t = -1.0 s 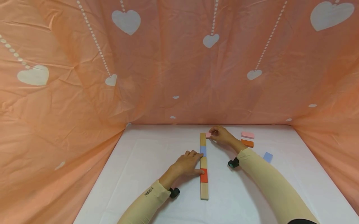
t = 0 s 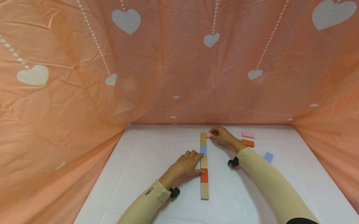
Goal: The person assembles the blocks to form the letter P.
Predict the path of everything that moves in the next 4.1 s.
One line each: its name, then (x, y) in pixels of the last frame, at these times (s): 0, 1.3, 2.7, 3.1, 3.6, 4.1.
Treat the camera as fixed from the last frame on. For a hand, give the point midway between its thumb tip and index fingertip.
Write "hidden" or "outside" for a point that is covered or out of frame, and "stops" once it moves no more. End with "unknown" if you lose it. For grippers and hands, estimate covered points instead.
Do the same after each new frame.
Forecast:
long pink block: (248, 134) (248, 134) (248, 134) (246, 134) (235, 133) (228, 133)
right hand: (208, 136) (217, 132) (245, 135) (243, 134) (232, 132) (226, 133)

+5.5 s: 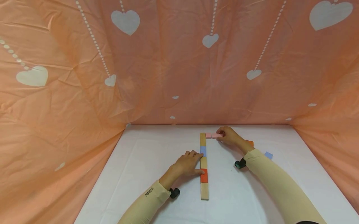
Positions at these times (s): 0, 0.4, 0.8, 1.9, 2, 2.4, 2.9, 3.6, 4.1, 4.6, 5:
orange block: (249, 144) (249, 144) (249, 144) (249, 144) (249, 144) (249, 144) (247, 143) (237, 141) (232, 141) stops
right hand: (214, 137) (214, 137) (214, 137) (226, 134) (230, 134) (240, 140) (245, 144) (235, 142) (230, 143) stops

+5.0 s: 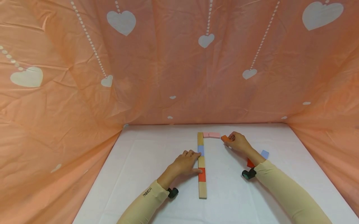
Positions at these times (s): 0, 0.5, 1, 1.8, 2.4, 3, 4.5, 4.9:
right hand: (225, 142) (224, 141) (224, 141) (224, 141) (235, 138) (251, 148) (262, 158) (263, 156)

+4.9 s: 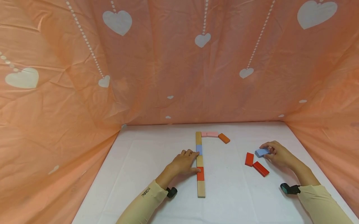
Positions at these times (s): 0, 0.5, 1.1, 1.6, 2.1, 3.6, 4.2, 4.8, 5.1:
light blue block: (262, 152) (257, 148) (242, 145) (227, 147) (217, 149) (208, 152) stops
right hand: (261, 154) (255, 150) (239, 147) (225, 149) (215, 151) (206, 154) (207, 152) (229, 151) (239, 155)

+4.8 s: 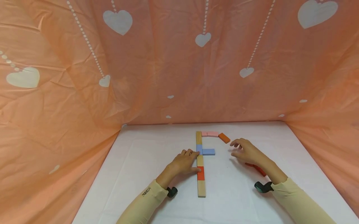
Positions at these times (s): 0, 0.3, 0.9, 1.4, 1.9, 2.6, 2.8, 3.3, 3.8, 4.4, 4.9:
red block: (249, 164) (249, 164) (249, 158) (248, 159) (246, 161) (238, 157) (234, 155) (225, 152) (221, 151) stops
right hand: (229, 151) (239, 155) (243, 160) (243, 162) (243, 164) (235, 158) (230, 156) (222, 153) (219, 153) stops

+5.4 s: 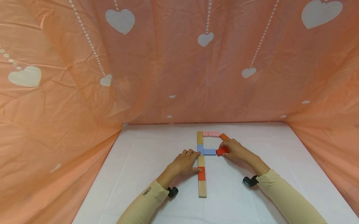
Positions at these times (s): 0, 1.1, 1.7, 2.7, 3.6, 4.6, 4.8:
red block: (263, 172) (263, 172) (261, 168) (258, 169) (239, 151) (233, 147) (233, 147)
right hand: (219, 153) (241, 156) (255, 168) (256, 170) (237, 152) (231, 148) (231, 148)

